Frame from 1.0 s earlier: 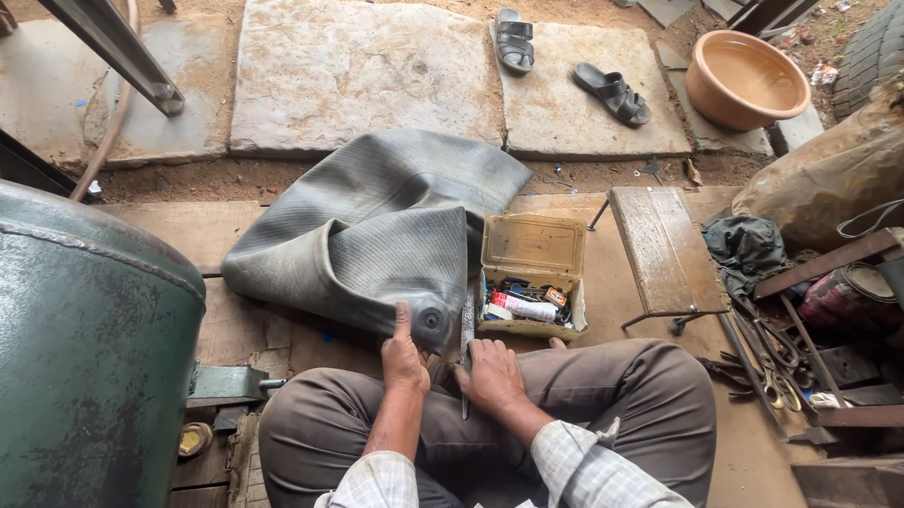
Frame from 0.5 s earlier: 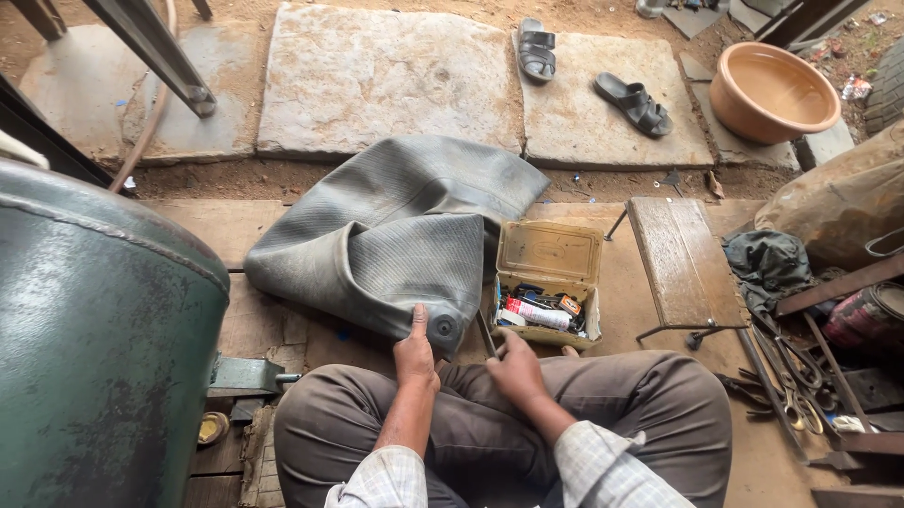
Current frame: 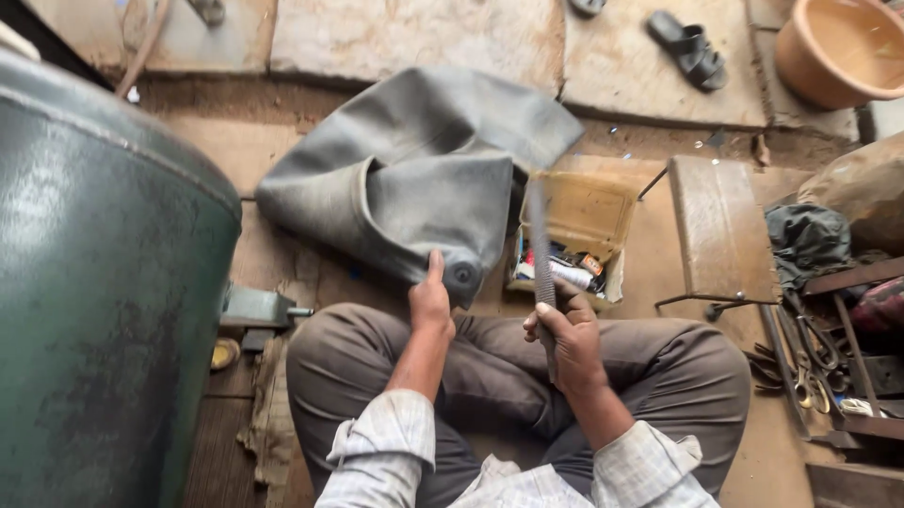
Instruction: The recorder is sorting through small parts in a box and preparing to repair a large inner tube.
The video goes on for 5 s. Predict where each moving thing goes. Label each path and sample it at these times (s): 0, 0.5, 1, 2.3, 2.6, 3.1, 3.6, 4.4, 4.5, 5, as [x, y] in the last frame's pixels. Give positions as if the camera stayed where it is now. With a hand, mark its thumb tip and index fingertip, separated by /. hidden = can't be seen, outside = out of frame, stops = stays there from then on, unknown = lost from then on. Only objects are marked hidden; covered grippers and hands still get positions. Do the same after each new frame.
long metal file: [544, 275] [471, 303] [477, 276] [478, 313] [461, 242] [451, 268] [476, 267] [480, 284] stops
red and white glue tube: [564, 272] [564, 272] [564, 272] [564, 272] [564, 272] [564, 272] [564, 272] [547, 263] [548, 262] [563, 226]
large gray rubber inner tube: [417, 176] [411, 172] [404, 172] [414, 164] [419, 167] [413, 169] [420, 158] [427, 147] [427, 149] [416, 155]
left hand: [433, 254]/[450, 270] [422, 253]/[448, 263] [416, 253]/[439, 265] [418, 255]/[440, 262] [422, 261]/[442, 265] [411, 263]/[435, 268] [413, 251]/[431, 252] [416, 245]/[435, 251] [415, 246]/[433, 252] [416, 244]/[428, 254]
right hand: [538, 307]/[537, 284] [501, 343]/[506, 364] [498, 308]/[507, 324] [505, 347]/[509, 368] [484, 279]/[490, 297] [479, 300]/[488, 315] [498, 307]/[503, 310] [564, 276]/[566, 266] [563, 267]/[566, 258] [570, 237]/[572, 244]

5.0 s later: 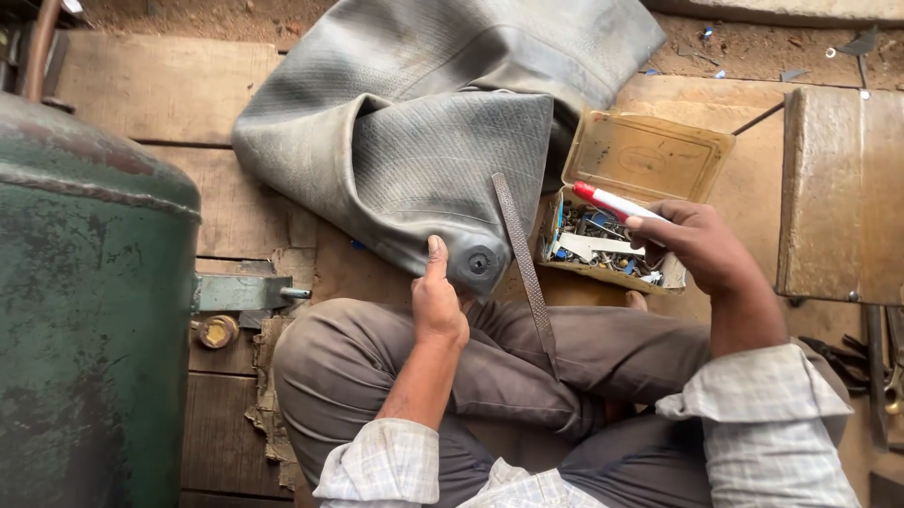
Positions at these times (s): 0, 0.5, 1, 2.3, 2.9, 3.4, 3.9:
red and white glue tube: [621, 207] [575, 240] [530, 258] [669, 224] [632, 258] [602, 272] [593, 267]
large gray rubber inner tube: [431, 120] [422, 120] [410, 119] [419, 137] [434, 143] [433, 145] [425, 146]
left hand: [431, 239]/[450, 241] [425, 240]/[446, 241] [418, 238]/[449, 243] [415, 248]/[442, 247] [418, 256]/[446, 251] stops
right hand: [629, 225]/[631, 230] [602, 245]/[589, 224] [556, 257]/[543, 242] [714, 224]/[704, 214] [645, 255]/[654, 238] [603, 254]/[601, 246] [588, 269]/[598, 262]

